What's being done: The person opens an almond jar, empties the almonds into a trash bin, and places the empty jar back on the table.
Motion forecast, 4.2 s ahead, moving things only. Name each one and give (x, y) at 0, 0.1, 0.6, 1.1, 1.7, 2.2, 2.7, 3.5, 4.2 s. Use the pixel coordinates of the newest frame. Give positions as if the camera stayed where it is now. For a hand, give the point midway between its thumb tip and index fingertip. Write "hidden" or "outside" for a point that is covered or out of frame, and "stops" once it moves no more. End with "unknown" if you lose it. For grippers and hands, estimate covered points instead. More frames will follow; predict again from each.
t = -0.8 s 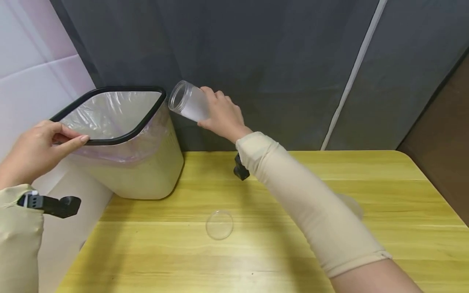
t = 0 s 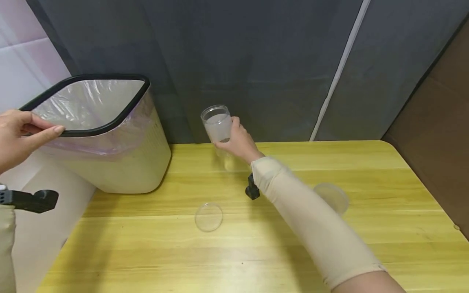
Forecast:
tall clear plastic jar: (221, 130) (223, 136) (231, 150) (231, 158) stops
left hand: (51, 131) (51, 131) (50, 131) (50, 132) (48, 132) (56, 124) (152, 162) (249, 177) (281, 190)
right hand: (212, 130) (215, 135) (222, 149) (222, 157) (223, 158) (230, 143) (241, 138) (292, 151) (322, 170)

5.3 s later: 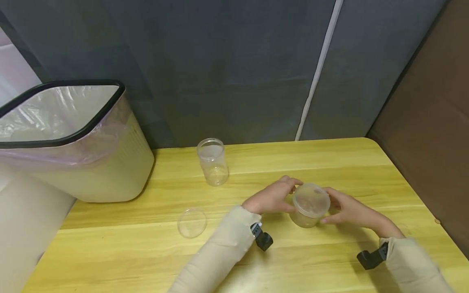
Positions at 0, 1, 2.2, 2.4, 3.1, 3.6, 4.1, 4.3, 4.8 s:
short clear almond jar: (309, 207) (306, 206) (304, 190) (304, 190) (303, 193) (305, 193) (306, 197) stops
clear almond jar lid: (311, 199) (304, 203) (291, 187) (292, 187) (288, 190) (291, 190) (291, 194) stops
left hand: (290, 197) (291, 202) (285, 189) (280, 183) (284, 189) (284, 185) (287, 193) (286, 189) (289, 197)
right hand: (305, 204) (301, 202) (289, 191) (288, 191) (285, 192) (288, 193) (287, 194) (287, 196) (291, 194)

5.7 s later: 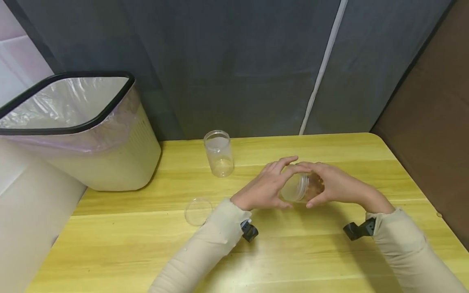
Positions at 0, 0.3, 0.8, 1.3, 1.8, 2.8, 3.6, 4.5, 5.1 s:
short clear almond jar: (309, 186) (307, 187) (307, 188) (309, 186) (310, 187) (310, 190) (313, 186) (303, 157) (275, 125)
clear almond jar lid: (294, 185) (291, 185) (290, 186) (277, 190) (276, 197) (272, 207) stops
left hand: (289, 189) (288, 186) (283, 181) (270, 189) (269, 194) (256, 206) (254, 206) (242, 181) (205, 153)
right hand: (289, 185) (287, 186) (290, 188) (295, 186) (297, 187) (298, 189) (299, 184) (288, 156) (260, 126)

